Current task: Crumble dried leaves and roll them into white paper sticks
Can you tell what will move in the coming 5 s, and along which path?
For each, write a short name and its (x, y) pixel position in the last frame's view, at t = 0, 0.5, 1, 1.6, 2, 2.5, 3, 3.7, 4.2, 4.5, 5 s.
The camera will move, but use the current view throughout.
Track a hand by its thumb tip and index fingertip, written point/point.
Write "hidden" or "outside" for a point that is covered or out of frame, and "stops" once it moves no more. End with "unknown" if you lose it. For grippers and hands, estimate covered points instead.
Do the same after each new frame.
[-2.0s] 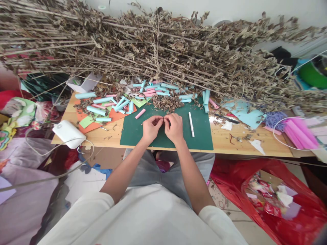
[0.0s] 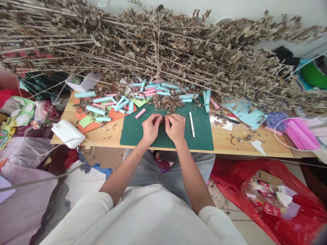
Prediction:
small clump of dried leaves: hidden hidden hidden (162, 82) (155, 84) (153, 86) (150, 94) (159, 121) (162, 119) stops
left hand: (161, 117)/(162, 118) (154, 104)/(157, 103) (167, 98)/(168, 100) (161, 88)/(164, 88) (156, 87)/(159, 86) (156, 87)/(158, 84) (149, 90)/(152, 88) (163, 118)/(162, 116) (164, 119)/(163, 120) (162, 118)/(162, 120) (160, 119)/(161, 120)

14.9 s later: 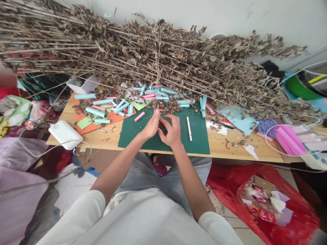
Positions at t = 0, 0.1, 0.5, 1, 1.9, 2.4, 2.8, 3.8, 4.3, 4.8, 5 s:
right hand: (158, 129)/(159, 120) (157, 130)/(158, 122) (161, 126)/(161, 120) (163, 125)/(161, 123) (165, 123)/(162, 120) (165, 123)/(162, 123) (167, 123)/(163, 120) (164, 124)/(161, 124) stops

